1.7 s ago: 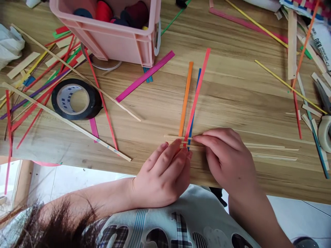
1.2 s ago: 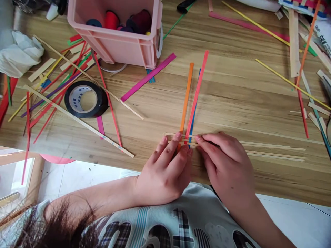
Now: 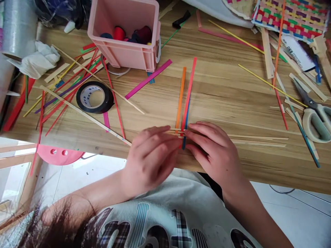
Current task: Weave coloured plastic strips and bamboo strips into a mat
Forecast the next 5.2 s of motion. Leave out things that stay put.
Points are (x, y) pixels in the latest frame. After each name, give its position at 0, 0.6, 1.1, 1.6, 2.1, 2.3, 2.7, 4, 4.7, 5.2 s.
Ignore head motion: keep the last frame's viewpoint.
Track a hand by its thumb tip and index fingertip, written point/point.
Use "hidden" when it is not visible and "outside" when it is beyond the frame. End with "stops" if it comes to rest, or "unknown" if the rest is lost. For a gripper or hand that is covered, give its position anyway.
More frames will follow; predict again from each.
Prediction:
partly woven mat of coloured plastic and bamboo strips: (183, 132) (181, 135) (181, 135) (182, 133) (182, 133) (182, 133) (182, 133) (187, 144) (183, 133) (183, 133)
left hand: (173, 150)/(181, 143) (176, 140)/(178, 128) (178, 139)/(180, 127) (178, 139)/(180, 127) (179, 140)/(179, 129) (179, 140)/(179, 129) (180, 142)/(179, 128) (163, 169)/(177, 168) (111, 164)/(115, 175) (102, 153)/(109, 164)
right hand: (190, 144)/(184, 134) (184, 141)/(180, 134) (184, 142)/(180, 133) (187, 140)/(185, 127) (187, 139)/(186, 130) (186, 139)/(185, 130) (186, 138)/(186, 128) (303, 148)/(288, 139) unknown

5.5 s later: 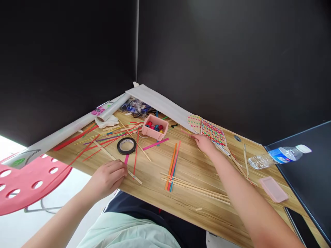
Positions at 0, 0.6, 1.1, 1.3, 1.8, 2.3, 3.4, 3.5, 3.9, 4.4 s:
magenta plastic strip: (189, 137) (186, 136) (187, 151) (175, 182) (180, 198) (184, 170) (200, 209) (199, 212) (200, 208) (189, 207)
left hand: (122, 172)/(127, 177) (100, 148)/(105, 146) (114, 137)/(114, 139) (152, 160)/(153, 159) (171, 175)/(169, 175) (166, 171)/(164, 168) (201, 233)/(189, 231) (202, 234)/(190, 233) (196, 226)/(186, 228) (186, 218)/(177, 215)
right hand: (192, 140)/(192, 136) (185, 136)/(186, 134) (190, 142)/(195, 142) (174, 166)/(179, 167) (179, 204)/(179, 208) (177, 172)/(179, 176) (193, 222)/(193, 220) (194, 222)/(192, 220) (190, 217)/(189, 217) (180, 214)/(181, 215)

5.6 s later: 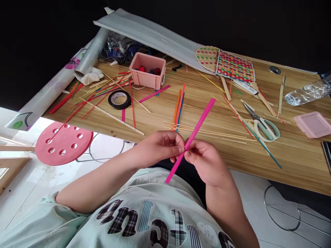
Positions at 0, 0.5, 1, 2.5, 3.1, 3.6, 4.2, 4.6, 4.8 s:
magenta plastic strip: (190, 141) (187, 144) (192, 133) (178, 136) (182, 142) (186, 141) (190, 133) (182, 142) (196, 159)
narrow magenta plastic sliver: hidden hidden hidden hidden hidden hidden hidden (171, 152) (158, 150)
left hand: (191, 149)/(183, 153) (190, 147)/(182, 152) (190, 148)/(182, 150) (180, 146)/(174, 147) (181, 150)/(177, 153) (180, 150)/(177, 152) (180, 149)/(176, 150) (176, 146)/(172, 150) (167, 139)/(162, 142)
right hand: (182, 153)/(182, 154) (182, 151)/(180, 154) (183, 148)/(182, 153) (172, 149)/(175, 149) (175, 154)/(174, 158) (172, 153)/(174, 155) (176, 150)/(177, 153) (177, 151)/(180, 155) (192, 150)/(195, 157)

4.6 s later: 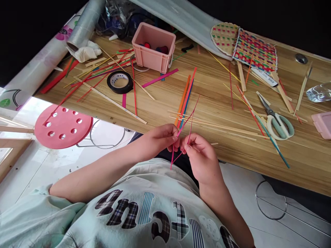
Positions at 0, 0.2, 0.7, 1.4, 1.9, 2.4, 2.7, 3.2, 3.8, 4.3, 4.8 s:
magenta plastic strip: (190, 134) (205, 154) (207, 96) (200, 89) (197, 89) (194, 91) (193, 91) (193, 91) (229, 96) (229, 119) (231, 115)
narrow magenta plastic sliver: (175, 143) (161, 141) (137, 61) (127, 78) stops
left hand: (183, 138)/(178, 142) (174, 129)/(168, 133) (136, 66)/(132, 67) (179, 137)/(181, 133) (179, 139)/(182, 132) (180, 138)/(182, 131) (181, 138)/(182, 131) (180, 138)/(182, 131) (182, 137)/(182, 130) stops
right hand: (183, 144)/(186, 148) (202, 144)/(203, 151) (197, 106)/(205, 104) (191, 105)/(194, 103) (189, 107)/(190, 105) (190, 108)/(189, 106) (190, 109)/(189, 106) (190, 108)/(189, 106) (211, 105)/(217, 100) (214, 118)/(220, 117) unknown

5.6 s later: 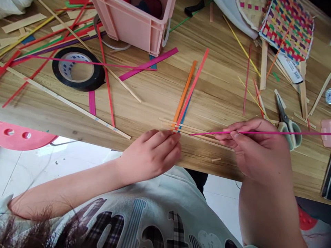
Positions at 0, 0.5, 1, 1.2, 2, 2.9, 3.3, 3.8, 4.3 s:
magenta plastic strip: (259, 133) (263, 165) (287, 167) (286, 154) (236, 128) (197, 108) (191, 96) (188, 95) (195, 93)
partly woven mat of coloured plastic and bamboo strips: (177, 126) (168, 131) (162, 136) (162, 136) (152, 130) (157, 130) stops
left hand: (178, 154)/(177, 146) (176, 154)/(170, 149) (203, 174)/(207, 161) (198, 172)/(198, 160) (159, 159)/(162, 151) (153, 159)/(159, 142) stops
right hand: (227, 133)/(240, 135) (233, 157)/(247, 160) (251, 157)/(266, 158) (242, 148)/(254, 149) (212, 137)/(222, 133) (173, 122)/(183, 120) (171, 119)/(176, 116) (169, 119)/(174, 116) (173, 118)/(177, 116)

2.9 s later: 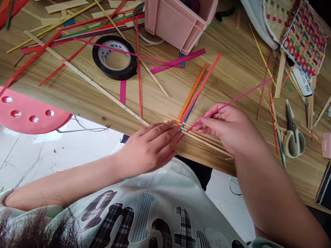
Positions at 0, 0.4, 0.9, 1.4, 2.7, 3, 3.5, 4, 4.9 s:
magenta plastic strip: (223, 107) (219, 96) (217, 94) (223, 93) (218, 108) (210, 106) stops
right hand: (197, 119)/(208, 117) (194, 116)/(201, 113) (193, 115)/(200, 112) (196, 115)/(202, 113) (206, 114)/(211, 110) (226, 125)/(226, 118) (220, 137)/(217, 138) (227, 141)/(224, 142) (217, 102)/(230, 89)

